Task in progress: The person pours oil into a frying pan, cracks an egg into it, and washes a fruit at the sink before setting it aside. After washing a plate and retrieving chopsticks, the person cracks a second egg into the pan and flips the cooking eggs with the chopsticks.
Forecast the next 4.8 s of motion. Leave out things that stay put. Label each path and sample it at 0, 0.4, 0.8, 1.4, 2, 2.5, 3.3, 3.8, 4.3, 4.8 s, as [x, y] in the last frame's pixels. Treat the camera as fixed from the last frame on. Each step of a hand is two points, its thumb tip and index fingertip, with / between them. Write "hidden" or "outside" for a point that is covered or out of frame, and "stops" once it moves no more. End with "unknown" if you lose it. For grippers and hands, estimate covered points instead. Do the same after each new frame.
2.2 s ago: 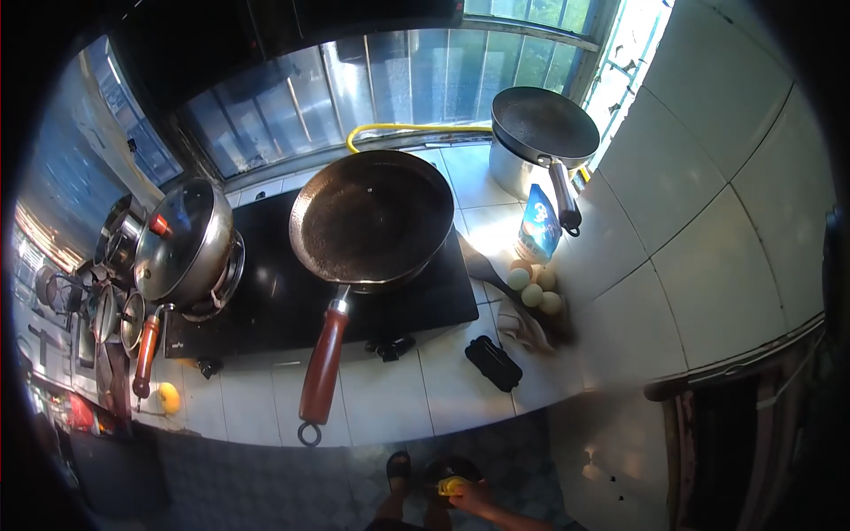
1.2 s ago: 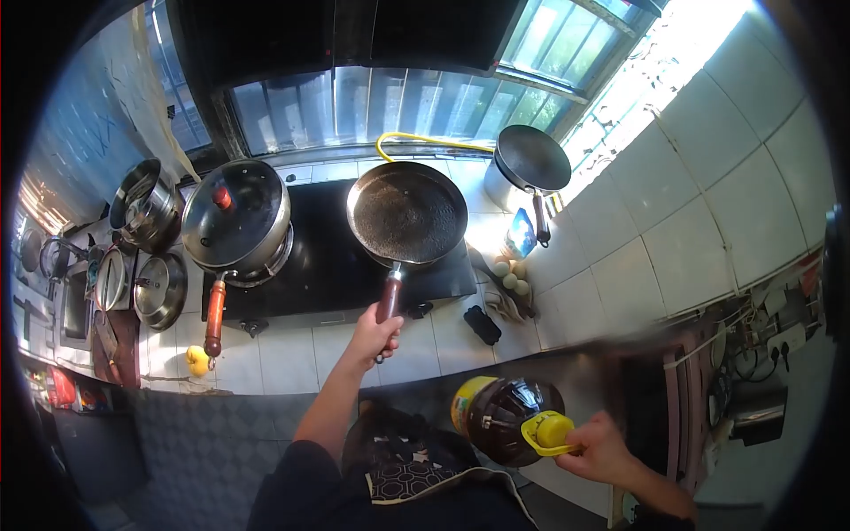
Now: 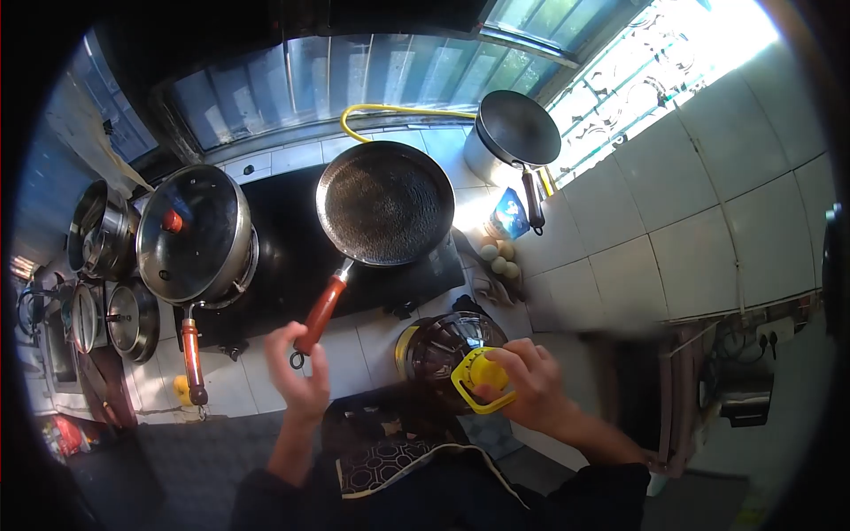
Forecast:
large oil bottle with yellow handle: [449, 358] [456, 362] [459, 360] [458, 362] [461, 364] [461, 362] [481, 347] [475, 317] [476, 314] [479, 302]
yellow bottle cap: [489, 373] [485, 370] [489, 369] [496, 376] [493, 381] hidden hidden hidden hidden [475, 187]
left hand: [319, 348]/[301, 327] [449, 415]/[435, 352] [449, 412]/[432, 351] [398, 322]/[405, 306] [412, 314]/[431, 316] [412, 314]/[430, 315] [455, 334]/[472, 338] [460, 328]/[478, 331] [457, 321]/[476, 324] [452, 308]/[472, 311]
right hand: [481, 389]/[496, 362] [490, 395]/[495, 354] [492, 400]/[502, 363] [492, 389]/[515, 393] [483, 395]/[486, 364] [485, 397]/[518, 379] [449, 310]/[451, 278] [405, 230]/[406, 200] [412, 225]/[416, 190] [420, 213]/[420, 170]

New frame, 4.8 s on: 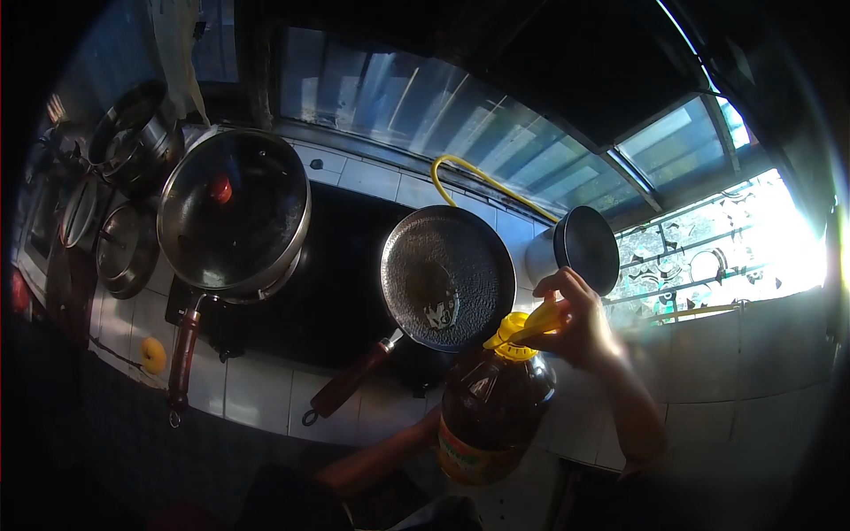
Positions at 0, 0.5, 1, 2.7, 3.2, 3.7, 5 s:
large oil bottle with yellow handle: [495, 408] [500, 423] [491, 487] hidden hidden [456, 447] [456, 447]
yellow bottle cap: [551, 313] [554, 365] [547, 493] hidden hidden [463, 448] [463, 448]
left hand: [471, 407]/[487, 415] [461, 405]/[477, 413] [455, 451]/[469, 455] unknown
right hand: [519, 341]/[539, 299] [540, 369]/[564, 360] [559, 486]/[582, 498] unknown

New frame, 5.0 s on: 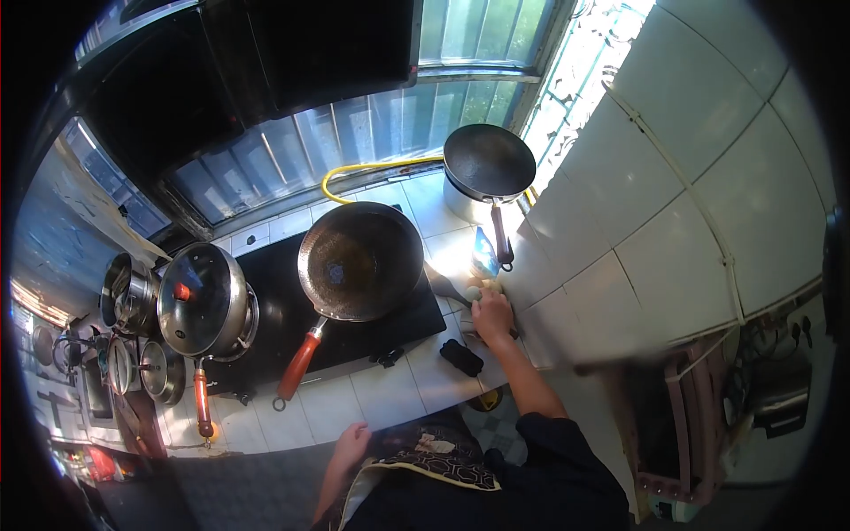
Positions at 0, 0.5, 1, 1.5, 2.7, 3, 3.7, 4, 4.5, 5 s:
pale egg: [474, 293] [465, 291] [469, 289] [419, 273] [458, 269] [449, 274] [424, 262] [415, 254] [344, 249] [343, 238]
left hand: [368, 431]/[366, 426] [365, 434]/[361, 427] [334, 418]/[336, 412] [271, 358]/[298, 357] [327, 389]/[331, 379] [336, 395]/[339, 384] [334, 385]/[336, 376] [329, 383]/[335, 375] [332, 265]/[335, 232] [342, 251]/[337, 231]
right hand: [474, 304]/[481, 294] [462, 296]/[473, 286] [463, 294]/[473, 283] [419, 283]/[424, 262] [452, 279]/[463, 261] [447, 281]/[454, 262] [422, 271]/[423, 250] [412, 265]/[415, 244] [351, 237]/[345, 240] [349, 245]/[348, 232]

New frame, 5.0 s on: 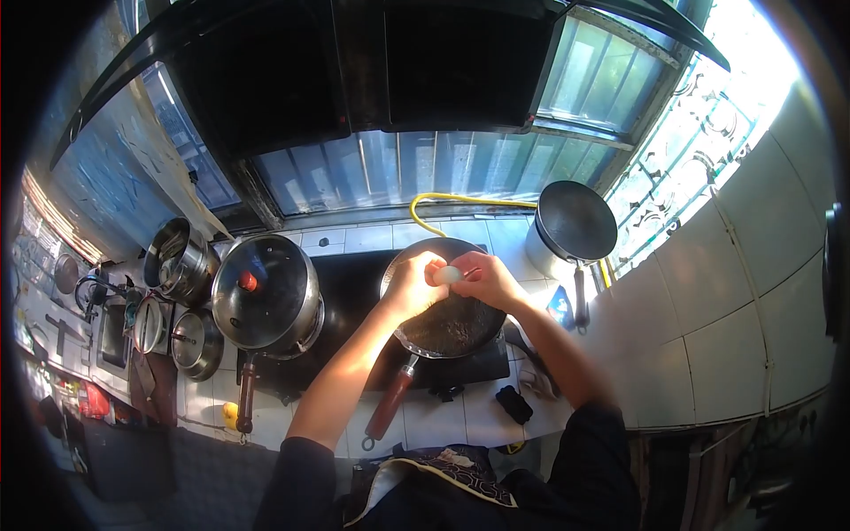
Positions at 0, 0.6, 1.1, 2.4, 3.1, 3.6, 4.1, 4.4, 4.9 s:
pale egg: [448, 276] [445, 289] [449, 294] hidden [459, 324] [424, 478] [317, 480] [256, 479] [167, 481]
left hand: [447, 290]/[445, 269] [447, 300]/[444, 279] [441, 301]/[445, 285] [446, 281]/[445, 275] [465, 335]/[456, 319] [417, 484]/[415, 458] [325, 481]/[319, 470] [260, 479]/[256, 473] [171, 480]/[167, 475]
right hand: [455, 285]/[453, 270] [452, 297]/[450, 279] [454, 303]/[450, 286] [471, 282]/[470, 280] [479, 330]/[479, 313] [423, 486]/[436, 470] [322, 493]/[327, 469] [275, 470]/[277, 458] [223, 427]/[220, 400]

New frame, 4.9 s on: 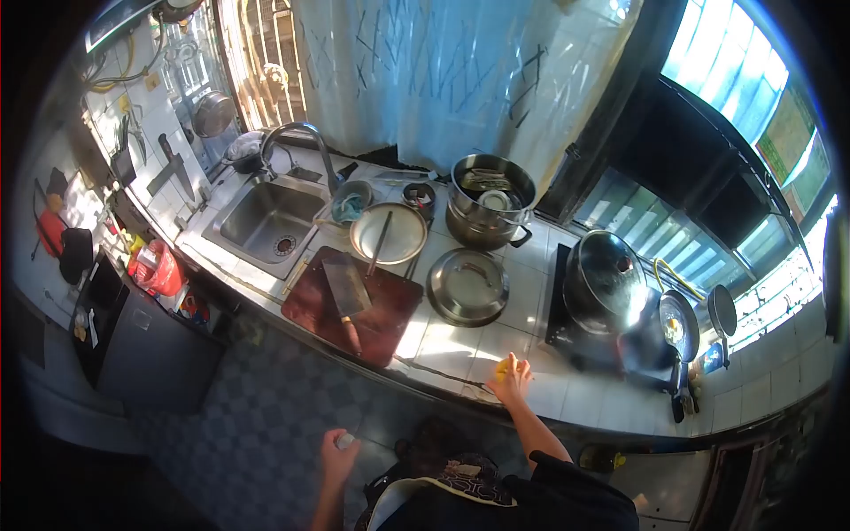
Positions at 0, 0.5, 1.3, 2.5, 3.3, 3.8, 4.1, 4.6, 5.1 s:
pale egg: [344, 441] [253, 341] hidden hidden hidden hidden hidden hidden hidden
round yellow fruit: [505, 370] [514, 363] [311, 277] hidden hidden hidden hidden [275, 198] [272, 199]
faucet lever handle: [345, 171] [345, 171] [345, 171] [363, 178] stops
left hand: [359, 441]/[346, 431] [261, 342]/[253, 334] [157, 247]/[148, 243] [283, 202]/[287, 206] [274, 199]/[275, 202] [280, 203]/[285, 204] [280, 196]/[285, 199] [274, 191]/[280, 192] [273, 200]/[278, 198]
right hand: [490, 383]/[512, 354] [497, 354]/[521, 353] [293, 263]/[315, 266] [356, 165]/[355, 169] [271, 189]/[277, 191] [277, 201]/[283, 199] [275, 197]/[282, 196] [279, 187]/[284, 191] [272, 184]/[275, 190]

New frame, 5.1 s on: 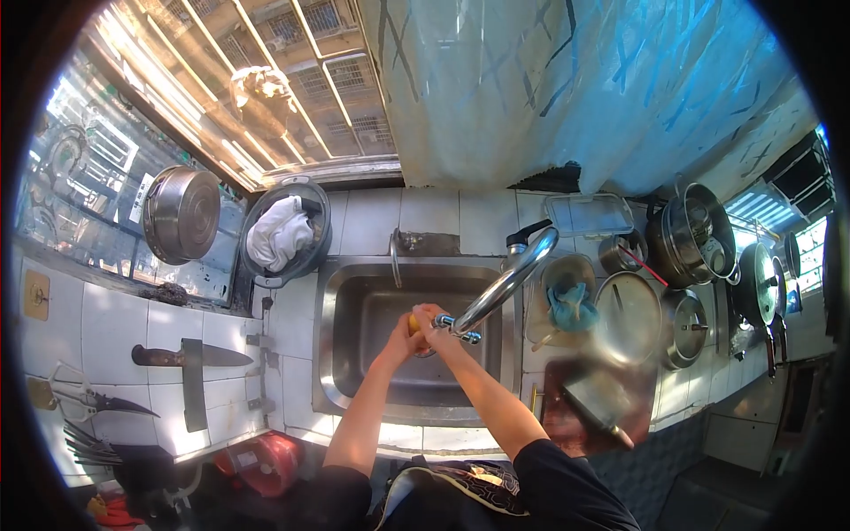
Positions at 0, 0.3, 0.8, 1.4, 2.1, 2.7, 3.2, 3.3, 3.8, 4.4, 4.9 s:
round yellow fruit: [416, 323] [417, 321] [424, 326] [427, 323] [423, 323] [419, 322] [423, 325] [423, 319] [431, 314] [442, 333] [439, 318]
left hand: [425, 329]/[420, 314] [424, 327]/[421, 313] [433, 331]/[427, 320] [433, 328]/[432, 315] [421, 308]/[433, 307] [415, 317]/[431, 321] [421, 311]/[441, 310] [420, 312]/[439, 307] [413, 310]/[424, 311] [435, 320]/[433, 319] [428, 313]/[433, 310]
right hand: [417, 310]/[416, 310] [421, 306]/[422, 306] [425, 309]/[426, 310] [430, 308]/[428, 311] [420, 310]/[421, 305] [414, 308]/[417, 311] [411, 302]/[419, 306] [415, 296]/[426, 303] [421, 318]/[427, 300] [440, 304]/[444, 315] [435, 309]/[441, 318]

